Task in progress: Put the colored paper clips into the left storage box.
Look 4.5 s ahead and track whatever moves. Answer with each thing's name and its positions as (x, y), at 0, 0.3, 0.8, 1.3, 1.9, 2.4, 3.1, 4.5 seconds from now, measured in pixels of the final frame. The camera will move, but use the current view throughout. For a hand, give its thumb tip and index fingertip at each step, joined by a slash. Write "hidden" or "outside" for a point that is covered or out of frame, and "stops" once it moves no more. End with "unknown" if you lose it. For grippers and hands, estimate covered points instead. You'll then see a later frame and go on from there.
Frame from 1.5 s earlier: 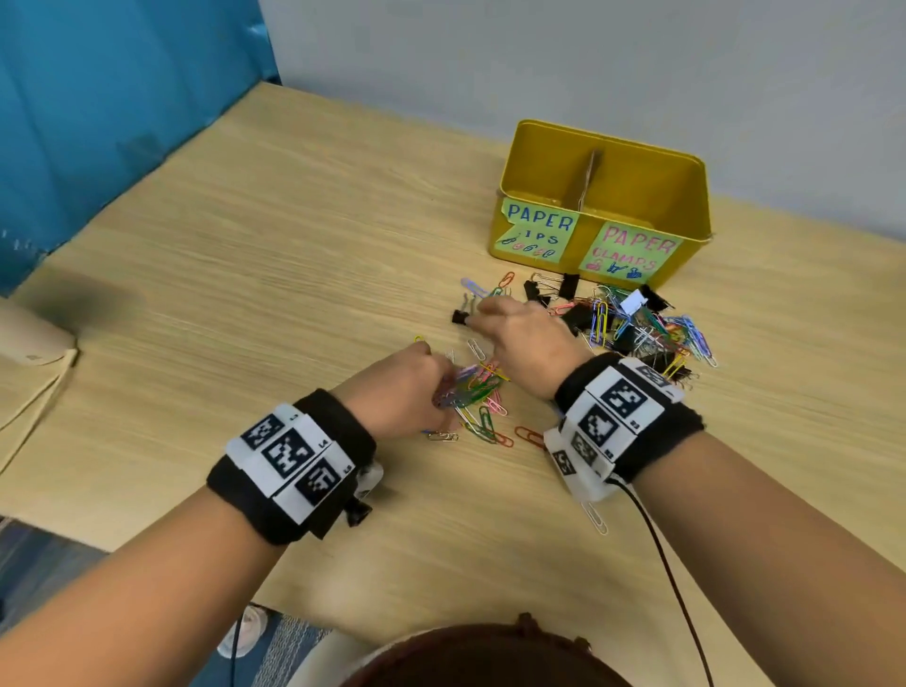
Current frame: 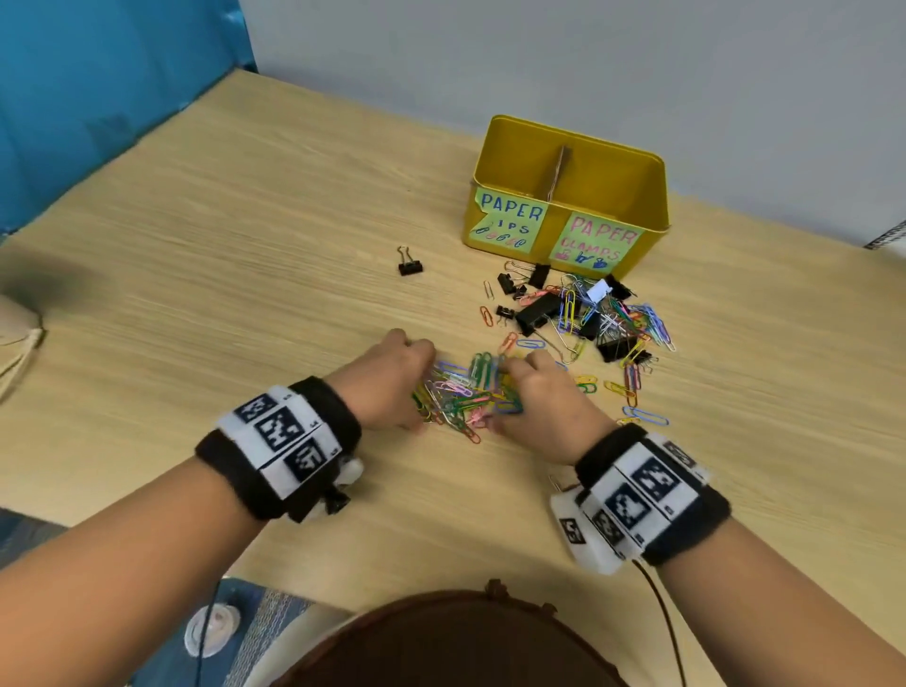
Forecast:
bunch of colored paper clips: (464, 394) (473, 391) (486, 320) (525, 173) (466, 401) (466, 401) (491, 410) (497, 430)
large black binder clip: (538, 313) (538, 313) (538, 313) (538, 313) (542, 296) (540, 307) (505, 322) (505, 322)
left hand: (421, 435)/(431, 363) (449, 409)/(457, 352) (457, 326)/(465, 322) (526, 158)/(521, 161) (467, 329)/(494, 284) (417, 348)/(440, 316) (444, 387)/(481, 378) (458, 447)/(450, 369)
right hand: (483, 421)/(496, 361) (467, 435)/(467, 349) (506, 323)/(506, 315) (528, 149)/(529, 148) (552, 337)/(531, 312) (564, 346)/(539, 325) (581, 411)/(552, 396) (628, 403)/(621, 374)

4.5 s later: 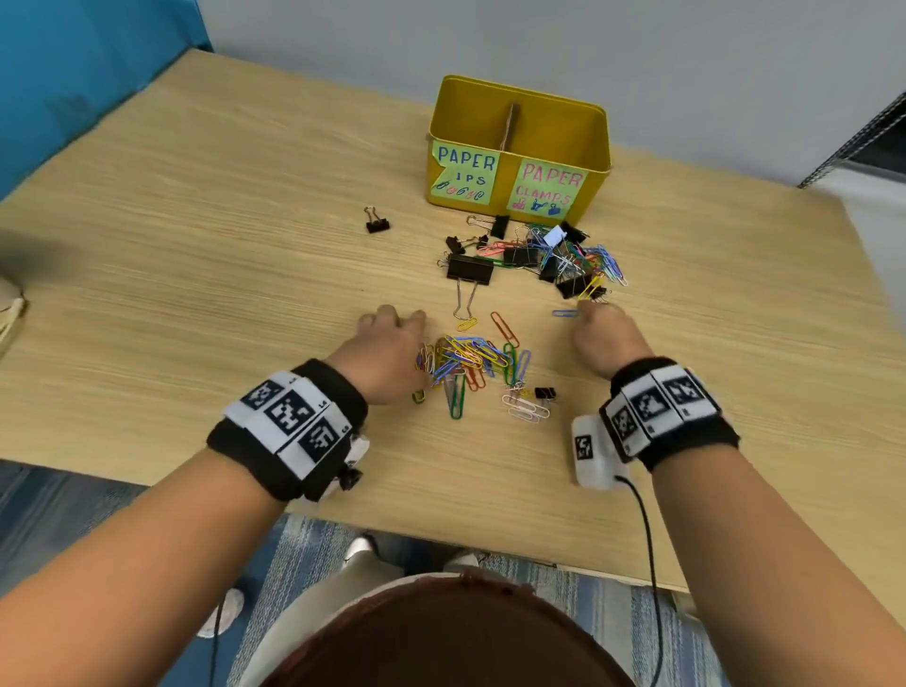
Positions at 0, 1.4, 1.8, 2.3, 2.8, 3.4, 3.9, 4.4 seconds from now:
bunch of colored paper clips: (467, 361) (465, 363) (463, 350) (489, 94) (462, 358) (466, 383) (467, 383) (461, 345)
large black binder clip: (470, 269) (470, 269) (470, 269) (470, 269) (483, 257) (467, 308) stops
left hand: (433, 378)/(421, 312) (457, 379)/(459, 339) (446, 339)/(451, 333) (465, 107)/(478, 96) (454, 262)/(472, 275) (452, 437)/(453, 351) (445, 399)/(457, 358) (428, 349)/(436, 332)
right hand: (584, 328)/(579, 307) (469, 381)/(467, 334) (483, 350)/(475, 337) (496, 103)/(504, 78) (513, 248)/(489, 258) (498, 456)/(505, 385) (465, 412)/(467, 358) (497, 353)/(499, 350)

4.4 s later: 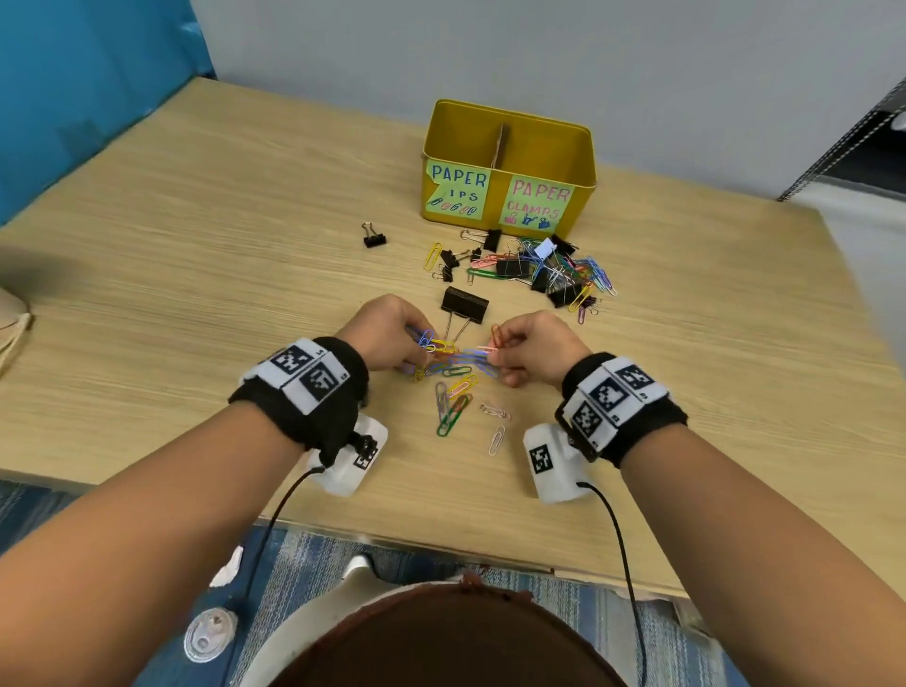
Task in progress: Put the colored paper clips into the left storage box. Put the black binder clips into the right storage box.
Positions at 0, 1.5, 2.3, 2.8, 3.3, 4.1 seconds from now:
pale blue binder clip: (544, 249) (544, 249) (544, 249) (544, 249) (544, 249) (497, 254)
medium black binder clip: (512, 268) (512, 268) (504, 243) (503, 243) (485, 233) (413, 215)
black binder clip: (493, 239) (493, 239) (428, 253) stops
left hand: (425, 359)/(432, 343) (364, 239)/(375, 220) (418, 276)/(424, 219) (480, 349)/(464, 303) (494, 290)/(502, 255) (476, 326)/(512, 308)
right hand: (492, 362)/(493, 359) (442, 294)/(427, 263) (469, 279)/(464, 249) (475, 312)/(464, 280) (545, 303)/(539, 302) (526, 292)/(512, 265)

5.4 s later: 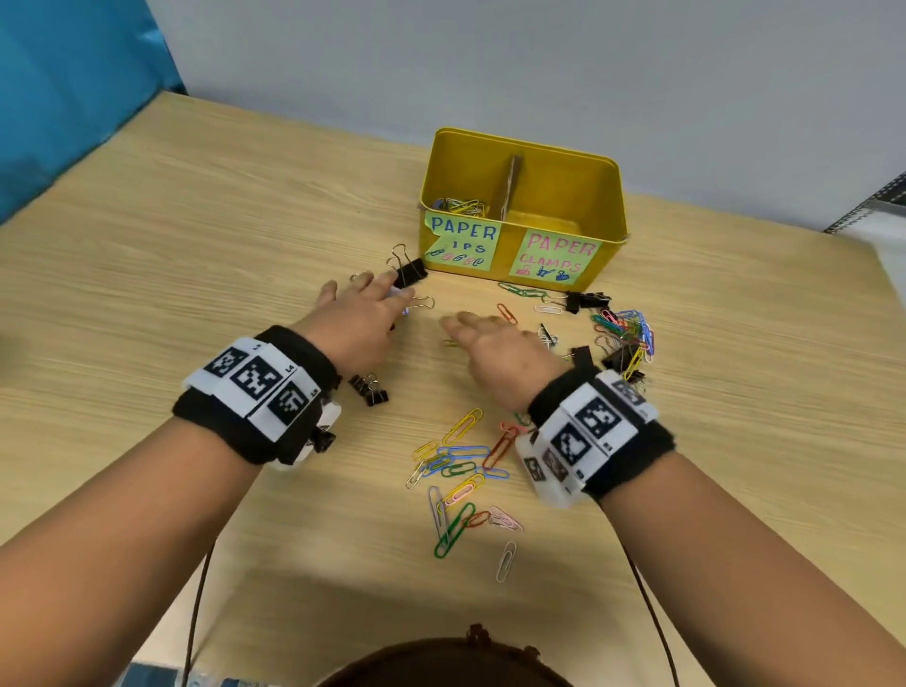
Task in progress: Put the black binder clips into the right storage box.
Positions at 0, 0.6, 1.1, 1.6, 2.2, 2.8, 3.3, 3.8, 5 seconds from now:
bunch of colored paper clips: (463, 475) (463, 475) (463, 475) (463, 475) (463, 475) (463, 475) (463, 475) (463, 475) (492, 460)
large black binder clip: (339, 317) (339, 317) (321, 313) (322, 325) stops
pale blue binder clip: (402, 297) (398, 302) (392, 314) (437, 321) (436, 322) hidden hidden hidden (432, 321)
left hand: (382, 330)/(414, 282) (456, 382)/(481, 359) (363, 358)/(376, 302) (416, 326)/(430, 294) (401, 313)/(412, 313) (400, 276)/(416, 277) (462, 374)/(491, 333) (447, 368)/(488, 341) (481, 471)/(515, 401)
right hand: (480, 359)/(446, 318) (505, 348)/(499, 334) (446, 331)/(391, 290) (479, 334)/(431, 300) (435, 337)/(427, 308) (428, 308)/(416, 298) (520, 345)/(521, 336) (554, 325)/(526, 322) (581, 400)/(559, 392)

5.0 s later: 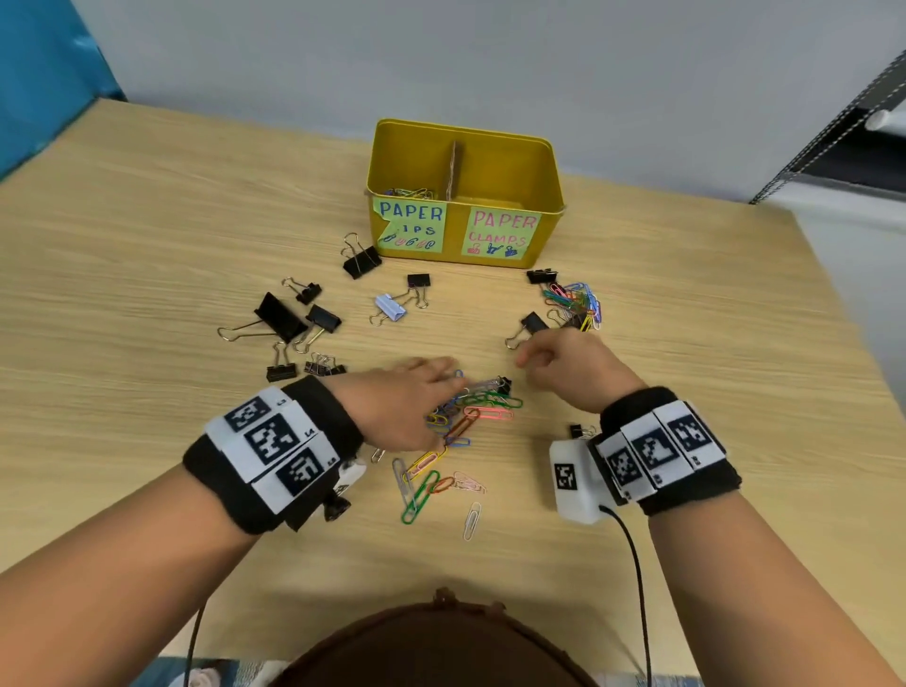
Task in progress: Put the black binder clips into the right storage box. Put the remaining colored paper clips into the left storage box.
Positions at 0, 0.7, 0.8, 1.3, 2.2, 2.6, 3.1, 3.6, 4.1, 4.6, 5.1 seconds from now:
bunch of colored paper clips: (450, 425) (442, 443) (442, 443) (442, 443) (442, 443) (442, 443) (442, 443) (442, 443) (442, 443) (482, 413) (512, 406)
tangle of colored paper clips: (575, 303) (575, 303) (575, 303) (575, 303) (565, 295) (565, 306) (551, 335) (544, 361) (555, 365) (539, 375) hidden
black binder clip: (571, 330) (571, 330) (571, 330) (571, 330) (545, 327) (528, 341) (496, 319) (464, 297) stops
left hand: (442, 440)/(473, 373) (455, 361)/(462, 340) (452, 355)/(456, 345) (421, 363)/(432, 363) (481, 330)/(502, 285) (531, 318)/(536, 316) (530, 295)/(568, 265) (511, 331)/(535, 298) (517, 351)/(543, 329) (493, 374)/(538, 359) (518, 402)/(545, 380)
right hand: (533, 366)/(513, 361) (474, 378)/(473, 354) (464, 371)/(467, 349) (466, 343)/(466, 342) (570, 329)/(556, 288) (590, 320)/(555, 305) (565, 348)/(554, 324) (579, 347)/(560, 327) (620, 324)/(582, 293) (592, 357)/(550, 325) (630, 348)/(604, 331)

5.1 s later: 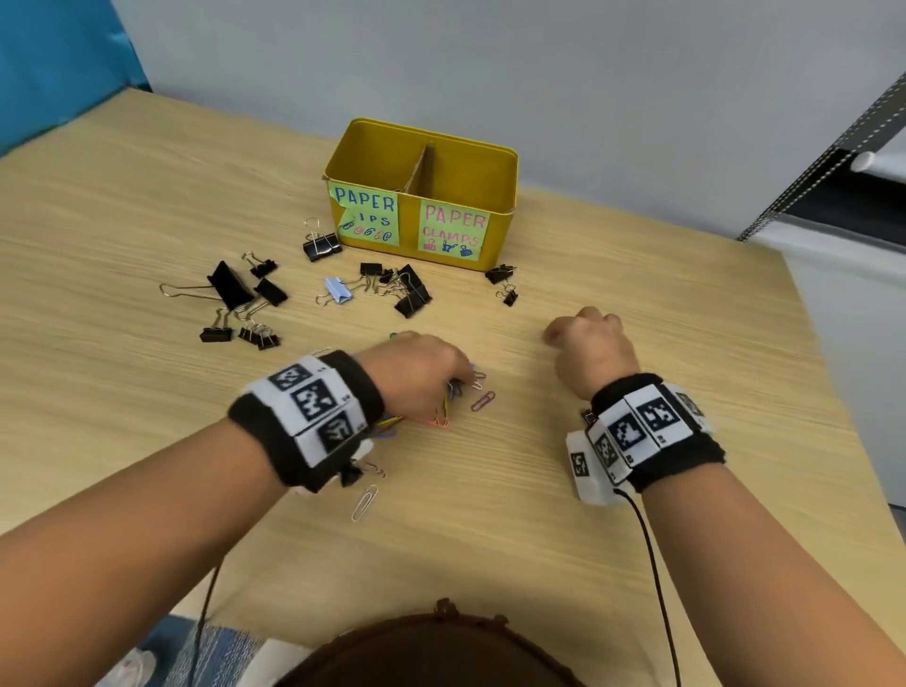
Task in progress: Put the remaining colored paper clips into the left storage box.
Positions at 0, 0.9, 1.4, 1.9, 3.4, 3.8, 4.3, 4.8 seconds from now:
bunch of colored paper clips: (442, 401) (392, 382) (380, 205) (388, 174) (365, 422) (367, 403) (386, 387) (386, 302)
left hand: (439, 393)/(477, 378) (341, 385)/(369, 371) (346, 224)/(357, 201) (360, 171)/(371, 152) (308, 459)/(339, 408) (333, 459)/(348, 367) (331, 382)/(353, 369) (337, 338)/(345, 329)
right hand: (569, 356)/(549, 339) (393, 396)/(385, 367) (403, 208)/(393, 186) (386, 145)/(382, 141) (348, 469)/(379, 417) (337, 451)/(377, 345) (379, 392)/(369, 377) (386, 305)/(380, 294)

